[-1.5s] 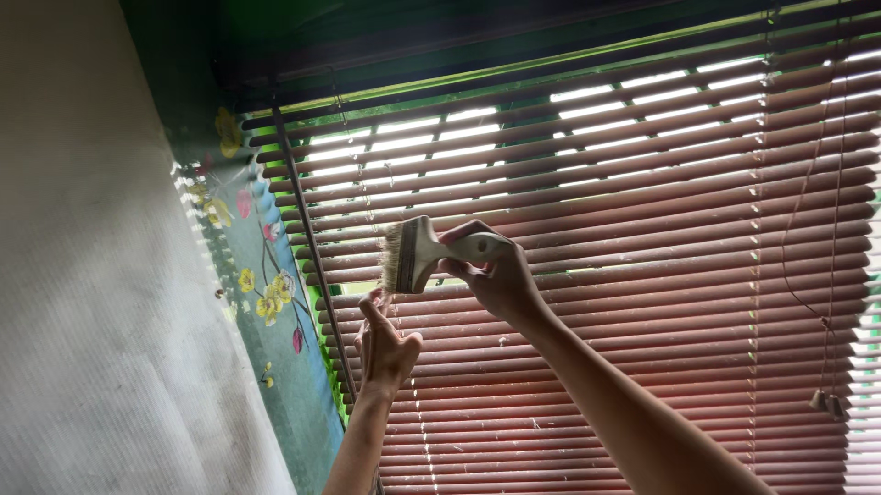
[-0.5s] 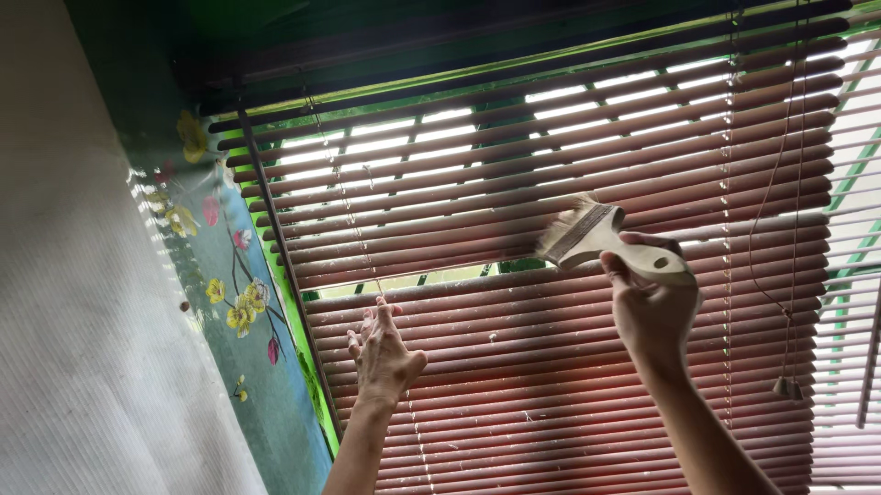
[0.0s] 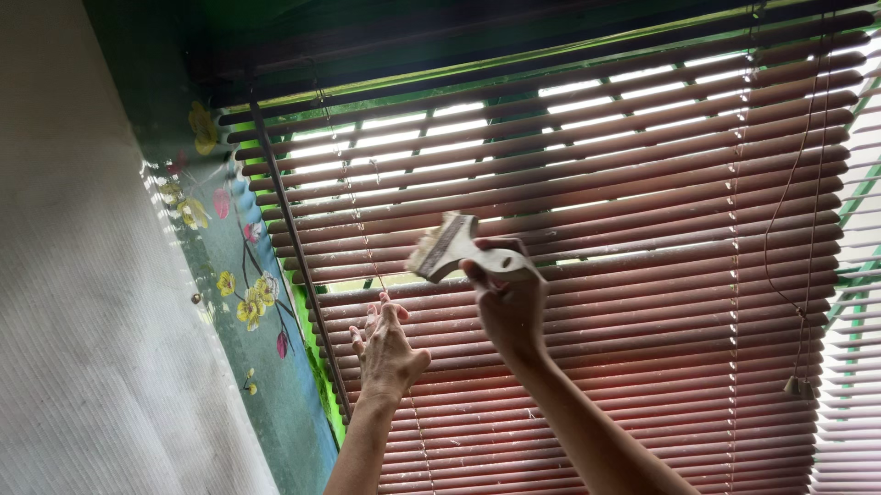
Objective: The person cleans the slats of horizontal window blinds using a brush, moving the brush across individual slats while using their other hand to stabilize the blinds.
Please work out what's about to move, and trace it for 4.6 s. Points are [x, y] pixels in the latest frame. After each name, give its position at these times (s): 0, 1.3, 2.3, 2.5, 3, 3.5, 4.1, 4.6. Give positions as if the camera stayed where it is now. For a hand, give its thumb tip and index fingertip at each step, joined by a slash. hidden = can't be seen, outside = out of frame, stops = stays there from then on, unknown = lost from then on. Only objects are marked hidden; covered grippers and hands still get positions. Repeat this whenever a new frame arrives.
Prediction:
wooden-handled paintbrush: [465, 252] [768, 251] [539, 287] [621, 273] [815, 239] [557, 260] [757, 229] [773, 223]
reddish-brown window blinds: [557, 268] [541, 282] [556, 287] [550, 286] [543, 283] stops
left hand: [410, 358]/[405, 316] [429, 357]/[417, 301] [420, 355]/[411, 303] [422, 354]/[411, 301] [424, 348]/[417, 300] [422, 346]/[413, 301] [425, 345]/[411, 301] [428, 339]/[417, 294]
right hand: [469, 263]/[475, 247] [765, 270]/[787, 252] [554, 301]/[560, 284] [637, 289]/[648, 273] [845, 249]/outside [572, 268]/[579, 255] [775, 236]/[783, 222] [785, 234]/[812, 221]

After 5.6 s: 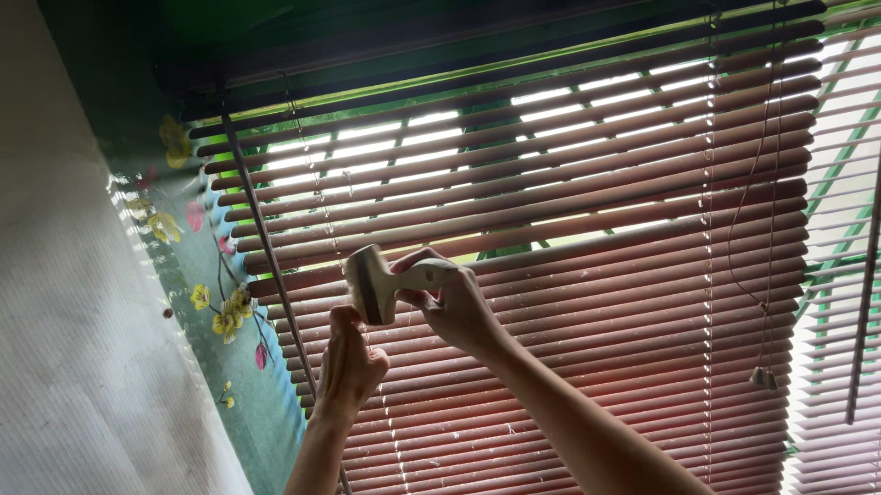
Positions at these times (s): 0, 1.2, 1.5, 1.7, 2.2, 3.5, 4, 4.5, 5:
wooden-handled paintbrush: [394, 282] [574, 293] [541, 285] [463, 293] [395, 309] [639, 269] [760, 250] [616, 280] [677, 260]
left hand: [369, 351]/[359, 315] [379, 350]/[373, 313] [375, 350]/[370, 311] [367, 350]/[358, 311] [353, 370]/[345, 323] [403, 353]/[388, 316] [412, 341]/[395, 307] [417, 339]/[398, 301] [422, 340]/[400, 305]
right hand: [401, 287]/[397, 268] [575, 317]/[597, 300] [536, 299]/[567, 295] [457, 309]/[485, 306] [400, 324]/[409, 306] [649, 279]/[661, 268] [765, 261]/[789, 246] [620, 292]/[635, 274] [683, 274]/[698, 255]

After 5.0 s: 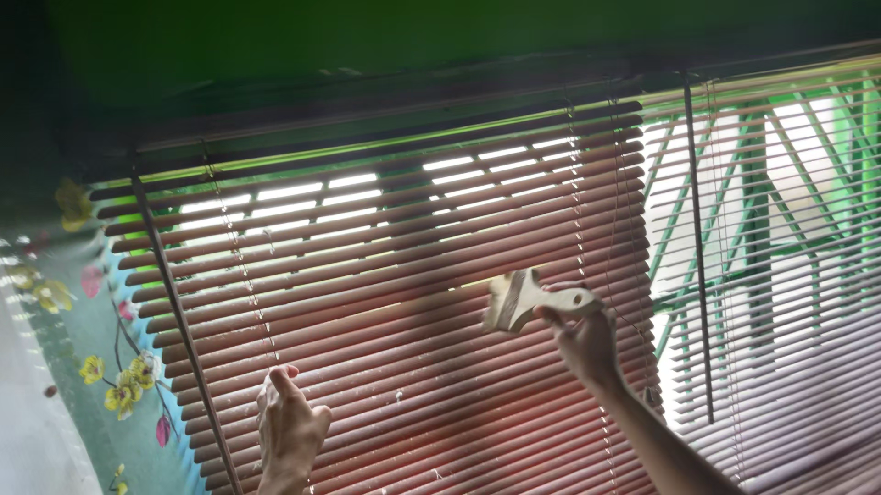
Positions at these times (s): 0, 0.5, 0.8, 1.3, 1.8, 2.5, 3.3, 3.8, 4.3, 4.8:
wooden-handled paintbrush: [534, 300] [637, 276] [649, 249] [582, 231] [523, 243] [506, 242] [604, 224] [524, 287] [638, 255] [680, 341]
reddish-brown window blinds: [410, 337] [406, 338] [400, 333] [406, 332] [407, 331] [400, 328] [397, 326] [391, 324] [393, 320] [399, 318]
left hand: [314, 409]/[288, 374] [326, 403]/[296, 366] [338, 400]/[301, 367] [332, 396]/[296, 361] [334, 401]/[295, 360] [333, 397]/[291, 350] [331, 398]/[288, 348] [332, 398]/[288, 349] [342, 393]/[296, 346] [394, 410]/[358, 369]
right hand: [539, 311]/[548, 294] [645, 280]/[663, 272] [663, 252]/[689, 250] [572, 237]/[602, 236] [527, 256]/[546, 247] [513, 251]/[529, 244] [612, 235]/[637, 229] [535, 309]/[550, 302] [647, 267]/[667, 259] [697, 353]/[717, 349]

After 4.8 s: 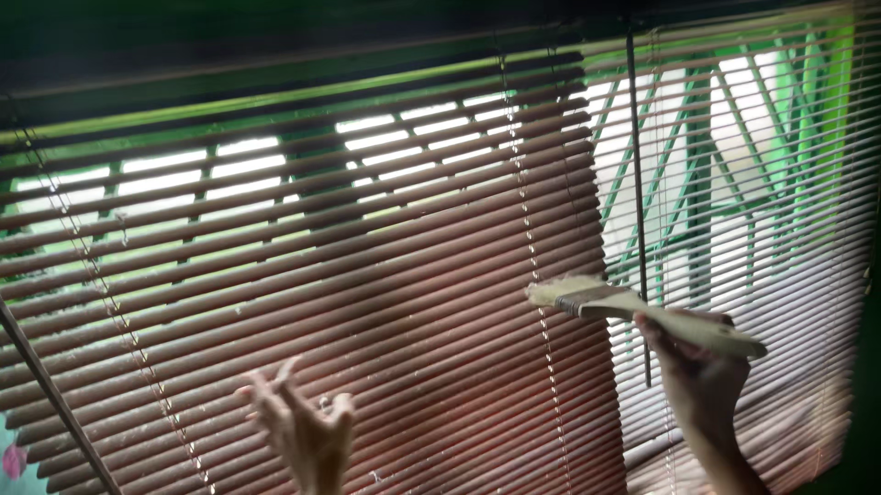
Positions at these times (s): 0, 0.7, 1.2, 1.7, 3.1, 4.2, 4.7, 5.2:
wooden-handled paintbrush: [630, 309] [553, 347] [538, 319] [548, 301] [516, 291] [377, 394] [384, 392] [392, 392]
reddish-brown window blinds: [317, 302] [317, 302] [317, 302] [317, 302] [326, 331] [316, 340] stops
dark blind tilt wand: [41, 378] [41, 378] [41, 378] [41, 378] [41, 378] outside outside outside
left hand: [334, 402]/[289, 362] [530, 358]/[531, 307] [511, 320]/[521, 284] [369, 376]/[345, 311] [242, 435]/[153, 388] [38, 475]/outside outside/[7, 477] outside
right hand: [647, 322]/[666, 316] [560, 368]/[582, 353] [551, 358]/[540, 320] [589, 354]/[568, 313] [537, 321]/[534, 300] [394, 427]/[401, 402] [404, 428]/[408, 401] [413, 428]/[415, 399]

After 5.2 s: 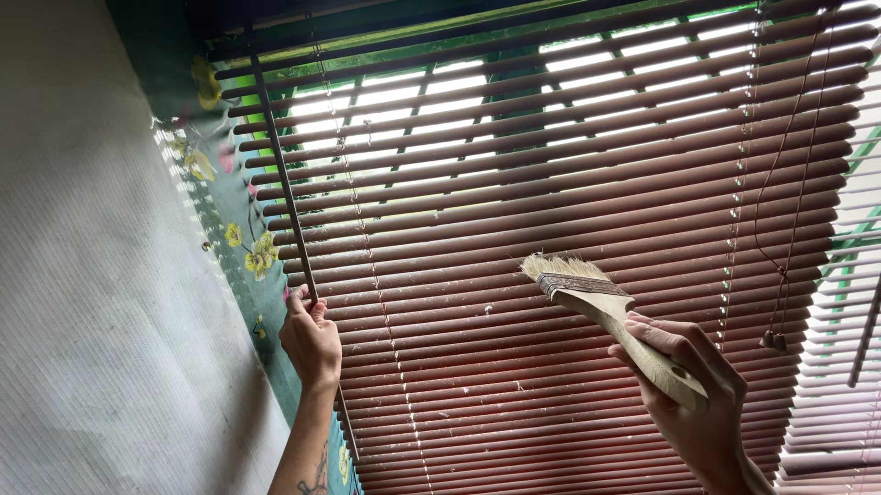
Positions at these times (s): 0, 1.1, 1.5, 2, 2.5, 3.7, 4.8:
wooden-handled paintbrush: [606, 315] [603, 252] [464, 272] [448, 276] [599, 254] [421, 275] [608, 254]
left hand: [317, 304]/[309, 292] [397, 324]/[380, 302] [410, 332]/[391, 300] [407, 330]/[384, 288] [420, 324]/[391, 283] [409, 343]/[392, 298] [409, 337]/[387, 291]
right hand: [618, 352]/[632, 327] [620, 285]/[615, 265] [465, 302]/[459, 284] [448, 314]/[448, 290] [607, 286]/[603, 260] [429, 308]/[415, 288] [630, 287]/[621, 263]

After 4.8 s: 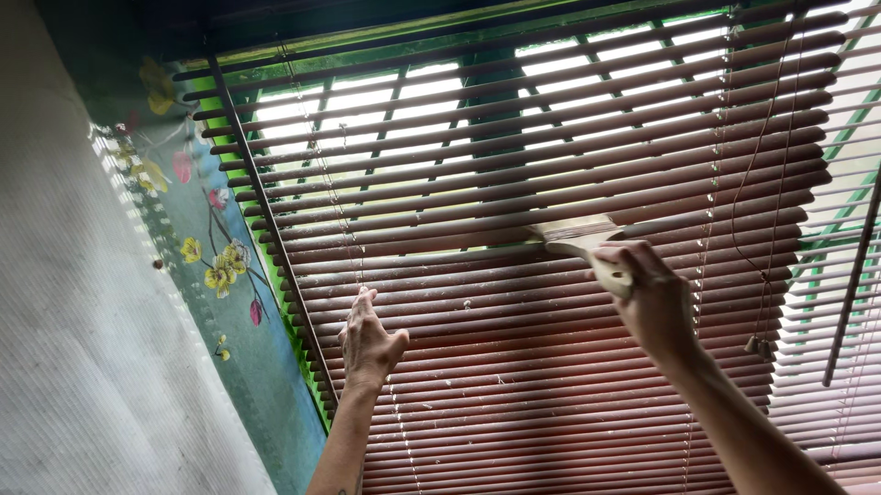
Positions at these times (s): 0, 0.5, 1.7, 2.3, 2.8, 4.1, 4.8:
wooden-handled paintbrush: [589, 247] [711, 229] [711, 241] [514, 278] [410, 292] [222, 306] [215, 301]
reddish-brown window blinds: [520, 254] [520, 256] [516, 257] [512, 257] [503, 256] [481, 244] [480, 250]
left hand: [393, 336]/[369, 290] [394, 334]/[368, 288] [400, 327]/[365, 287] [393, 341]/[366, 293] [422, 310]/[400, 276] [220, 313]/[200, 308] [212, 300]/[191, 297]
right hand: [611, 280]/[602, 257] [727, 259]/[729, 242] [719, 260]/[731, 246] [533, 297]/[535, 282] [413, 331]/[399, 308] [464, 243]/[449, 235] [465, 242]/[448, 235]

